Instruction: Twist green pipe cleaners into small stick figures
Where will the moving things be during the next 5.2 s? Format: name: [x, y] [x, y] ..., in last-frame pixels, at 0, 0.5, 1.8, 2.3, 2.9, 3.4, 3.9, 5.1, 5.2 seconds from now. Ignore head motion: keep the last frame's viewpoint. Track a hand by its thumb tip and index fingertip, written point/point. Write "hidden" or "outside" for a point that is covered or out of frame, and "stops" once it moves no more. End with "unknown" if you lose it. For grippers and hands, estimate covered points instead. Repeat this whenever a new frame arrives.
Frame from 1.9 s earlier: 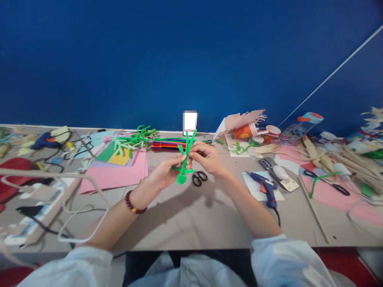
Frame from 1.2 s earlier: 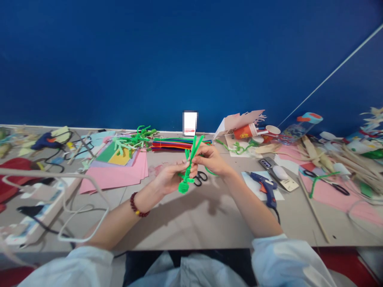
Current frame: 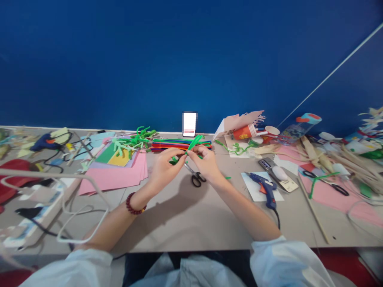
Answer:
left hand: [185, 156]/[187, 155] [185, 156]/[189, 157] [187, 154]/[185, 156] [184, 153]/[182, 149] [181, 158]/[186, 153] [181, 159]/[188, 152] [182, 154]/[184, 156] stops

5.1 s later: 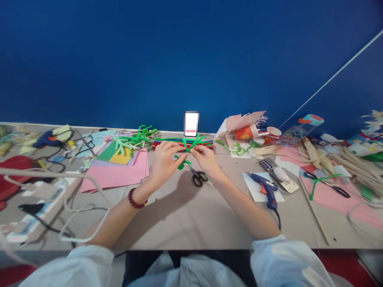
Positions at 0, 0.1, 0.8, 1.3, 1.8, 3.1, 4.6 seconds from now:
green pipe cleaner stick figure: [188, 151] [188, 152] [188, 163] [190, 154] [188, 154] [186, 151] [190, 153]
left hand: [187, 153]/[186, 150] [188, 155]/[187, 153] [189, 164]/[188, 165] [179, 155]/[185, 147] [184, 156]/[187, 154] [186, 154]/[186, 153] [189, 159]/[188, 153]
right hand: [191, 150]/[192, 152] [190, 151]/[191, 154] [190, 159]/[190, 161] [193, 149]/[196, 152] [188, 152]/[193, 156] [188, 151]/[192, 156] [190, 149]/[195, 154]

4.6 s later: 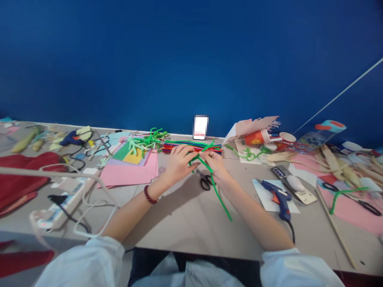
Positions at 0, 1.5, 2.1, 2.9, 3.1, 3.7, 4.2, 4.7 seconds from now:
green pipe cleaner stick figure: [199, 156] [197, 156] [194, 161] [195, 157] [195, 161] [195, 168] [197, 157] [193, 160]
left hand: [197, 161]/[197, 155] [196, 157]/[194, 154] [196, 158]/[195, 162] [196, 158]/[196, 160] [198, 160]/[196, 163] [198, 163]/[197, 168] [194, 159]/[196, 158] [196, 158]/[193, 162]
right hand: [199, 152]/[204, 158] [199, 152]/[203, 158] [197, 155]/[198, 158] [196, 154]/[199, 159] [196, 157]/[200, 160] [199, 161]/[200, 163] [199, 153]/[204, 158] [199, 155]/[199, 156]

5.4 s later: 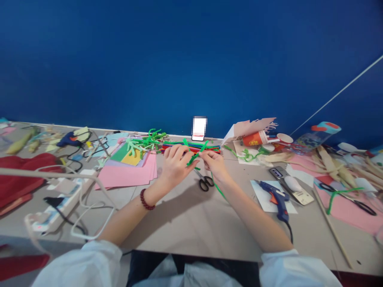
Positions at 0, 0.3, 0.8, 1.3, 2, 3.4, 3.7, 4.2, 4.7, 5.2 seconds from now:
green pipe cleaner stick figure: [196, 155] [194, 155] [189, 165] [195, 157] [189, 167] [191, 165] [195, 160] [193, 166] [196, 178] [196, 160]
left hand: [194, 159]/[192, 155] [193, 158]/[194, 160] [193, 161]/[194, 165] [193, 160]/[193, 158] [194, 161]/[192, 170] [195, 159]/[194, 162] [196, 159]/[194, 154] [198, 162]/[195, 164] [199, 171]/[198, 176] [196, 160]/[194, 161]
right hand: [199, 152]/[202, 158] [196, 156]/[198, 159] [195, 159]/[196, 163] [198, 154]/[204, 161] [193, 159]/[197, 164] [197, 154]/[200, 161] [198, 154]/[201, 158] [195, 158]/[199, 162] [200, 168]/[201, 170] [199, 153]/[205, 159]

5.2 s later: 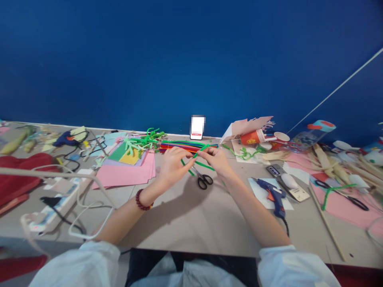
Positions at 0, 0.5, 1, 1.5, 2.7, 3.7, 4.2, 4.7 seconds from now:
left hand: [194, 159]/[193, 159] [196, 159]/[194, 167] [187, 148]/[195, 154] [194, 156]/[191, 159] [192, 155]/[192, 157] [193, 158]/[192, 159] [193, 158]/[191, 162] [186, 148]/[191, 156]

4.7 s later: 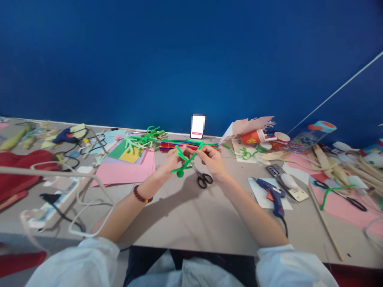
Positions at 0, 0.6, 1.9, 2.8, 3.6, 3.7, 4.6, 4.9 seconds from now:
green pipe cleaner stick figure: [190, 160] [194, 152] [188, 165] [193, 162] [193, 158] [193, 158] [189, 172] [192, 165]
left hand: [187, 146]/[191, 155] [191, 158]/[193, 157] [194, 158]/[192, 163] [196, 158]/[193, 162] [180, 143]/[187, 143] [183, 149]/[184, 141] [193, 160]/[191, 169] [197, 158]/[195, 158]

